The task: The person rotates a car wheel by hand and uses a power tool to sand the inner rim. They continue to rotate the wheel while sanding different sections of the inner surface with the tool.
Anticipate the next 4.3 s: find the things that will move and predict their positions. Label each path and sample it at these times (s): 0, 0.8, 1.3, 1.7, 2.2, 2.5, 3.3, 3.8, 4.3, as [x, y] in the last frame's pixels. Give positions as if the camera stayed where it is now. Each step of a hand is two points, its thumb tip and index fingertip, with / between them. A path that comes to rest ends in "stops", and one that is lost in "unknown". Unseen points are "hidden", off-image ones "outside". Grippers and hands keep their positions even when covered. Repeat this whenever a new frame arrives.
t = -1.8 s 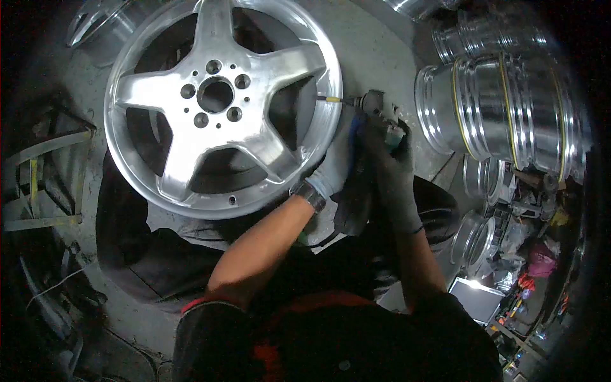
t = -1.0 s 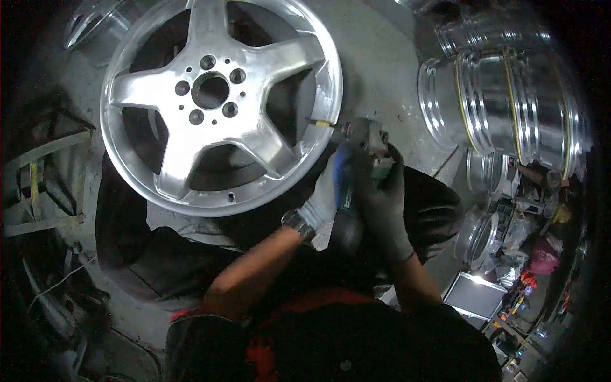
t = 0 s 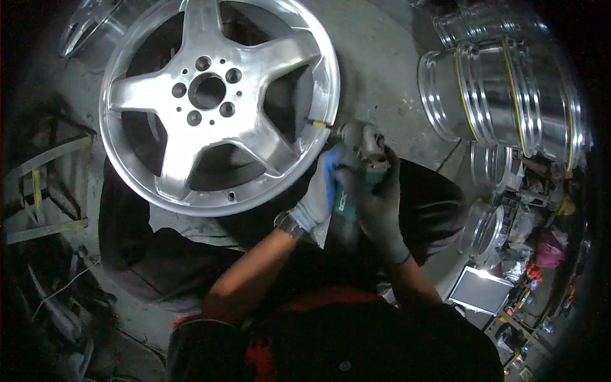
green angle grinder with sanding bit: [353, 182] [348, 191] [352, 176] [353, 168] [346, 191] [366, 157] [357, 159] [358, 167] [358, 190]
left hand: [332, 149]/[348, 147] [340, 172]/[340, 146] [333, 140]/[346, 138] [332, 135]/[345, 130] [327, 163]/[340, 157] [351, 114]/[364, 109] [327, 123]/[351, 117] [332, 127]/[353, 119] [348, 154]/[355, 146]
right hand: [342, 172]/[375, 145] [340, 182]/[370, 156] [340, 167]/[375, 138] [340, 159]/[377, 130] [333, 191]/[366, 159] [359, 147]/[390, 122] [346, 142]/[384, 115] [343, 155]/[377, 124] [365, 167]/[375, 150]

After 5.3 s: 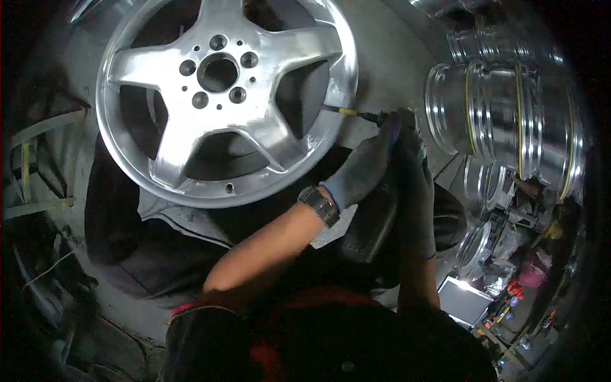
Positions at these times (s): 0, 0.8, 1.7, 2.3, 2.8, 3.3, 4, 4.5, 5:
silver five-spoke alloy wheel: [220, 76] [220, 76] [215, 78] [213, 79] [215, 78] [207, 69] [215, 75] [217, 75] [222, 83]
green angle grinder with sanding bit: [384, 181] [432, 190] [421, 61] [365, 25] [367, 19] [379, 78] [383, 110] [372, 21] [368, 21]
left hand: [390, 117]/[399, 117] [365, 159]/[361, 148] [139, 172]/[146, 169] [149, 179]/[156, 182] [136, 172]/[146, 170] [98, 114]/[110, 122] [101, 100]/[107, 112] [147, 180]/[153, 176] [139, 178]/[148, 177]
right hand: [413, 124]/[401, 117] [473, 171]/[446, 148] [461, 41]/[422, 19] outside outside [416, 59]/[394, 42] [420, 95]/[396, 75] outside outside

